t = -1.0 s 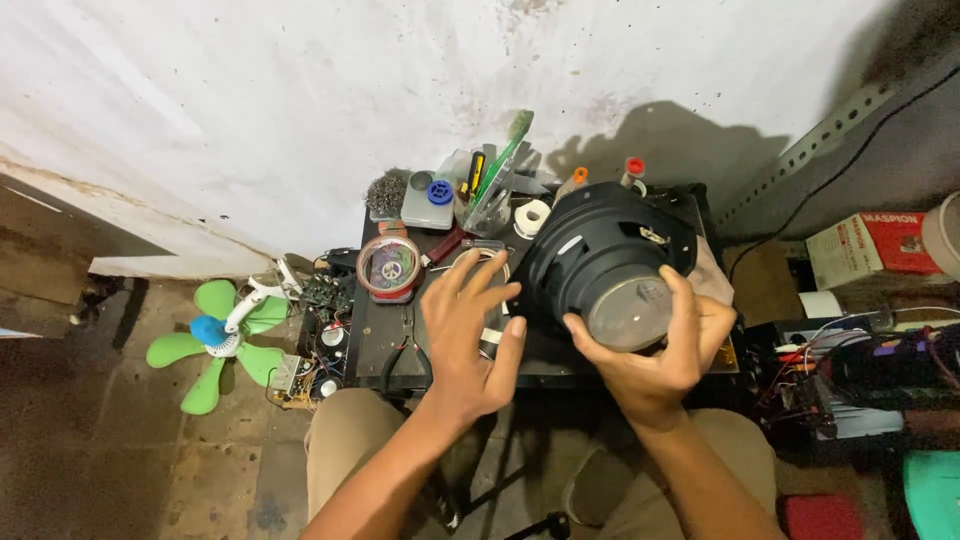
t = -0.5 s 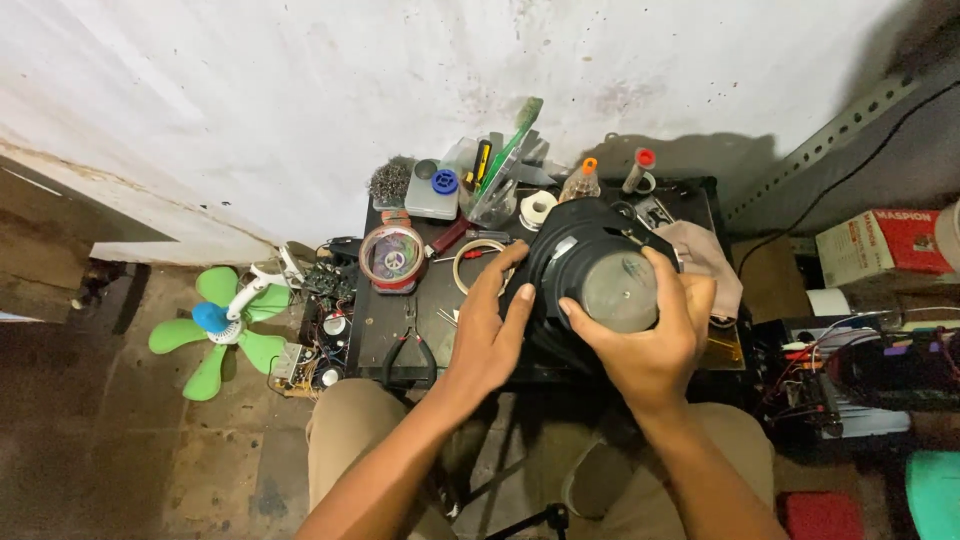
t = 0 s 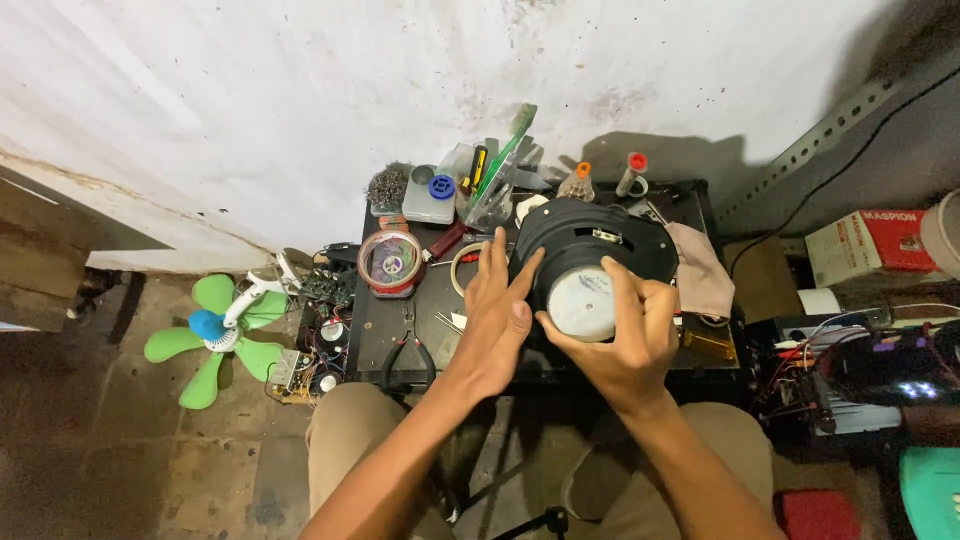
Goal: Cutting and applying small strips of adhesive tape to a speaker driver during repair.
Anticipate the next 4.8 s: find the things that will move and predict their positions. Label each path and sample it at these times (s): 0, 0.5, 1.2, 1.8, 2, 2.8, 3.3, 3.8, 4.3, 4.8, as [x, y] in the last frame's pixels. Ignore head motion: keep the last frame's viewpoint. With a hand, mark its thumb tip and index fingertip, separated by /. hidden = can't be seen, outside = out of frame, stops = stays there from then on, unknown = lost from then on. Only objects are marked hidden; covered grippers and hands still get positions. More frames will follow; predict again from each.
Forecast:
black speaker driver: [594, 270] [595, 270] [590, 270] [586, 272] [581, 275] [594, 267] [573, 272] [560, 290] [559, 299] [565, 298]
left hand: [525, 301]/[541, 249] [517, 286]/[537, 245] [530, 295]/[533, 255] [530, 291]/[528, 257] [532, 289]/[524, 266] [496, 275]/[488, 230] [502, 268]/[517, 247] [504, 261]/[516, 250] [510, 259]/[520, 255] [504, 263]/[515, 266]
right hand: [544, 301]/[610, 264] [545, 305]/[607, 270] [536, 308]/[597, 268] [532, 316]/[592, 274] [529, 318]/[587, 279] [565, 293]/[644, 256] [547, 300]/[628, 256] [554, 295]/[617, 257] [557, 288]/[611, 263] [560, 289]/[636, 244]

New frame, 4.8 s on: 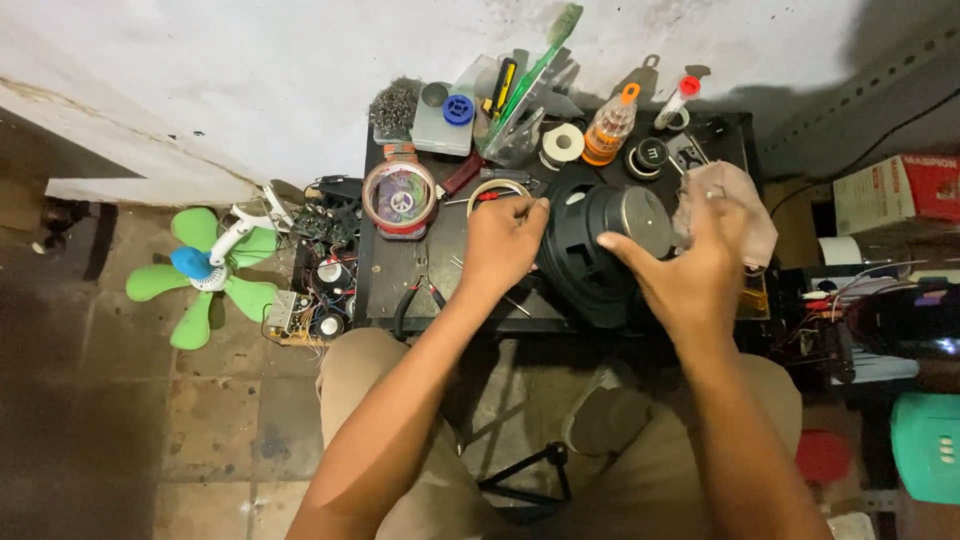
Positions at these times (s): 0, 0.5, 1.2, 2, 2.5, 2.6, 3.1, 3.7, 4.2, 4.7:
metal tweezers: [510, 301] [508, 294] [553, 310] [679, 169] [655, 184] [654, 185] [645, 191] [643, 195] [636, 202] [635, 204]
left hand: [533, 202]/[544, 207] [542, 198]/[547, 198] [546, 193]/[553, 194] [550, 192]/[561, 185] [552, 191]/[565, 184] [551, 193]/[564, 186] [553, 195]/[563, 187] [551, 200]/[563, 191] [549, 199]/[560, 191] [553, 194]/[532, 225]
right hand: [603, 235]/[694, 185] [510, 312]/[512, 320] [560, 318]/[558, 316] [682, 157]/[679, 159] [638, 169]/[641, 173] [633, 169]/[639, 173] [623, 172]/[626, 177] [620, 175]/[626, 179] [607, 185]/[616, 189] [613, 192]/[613, 190]

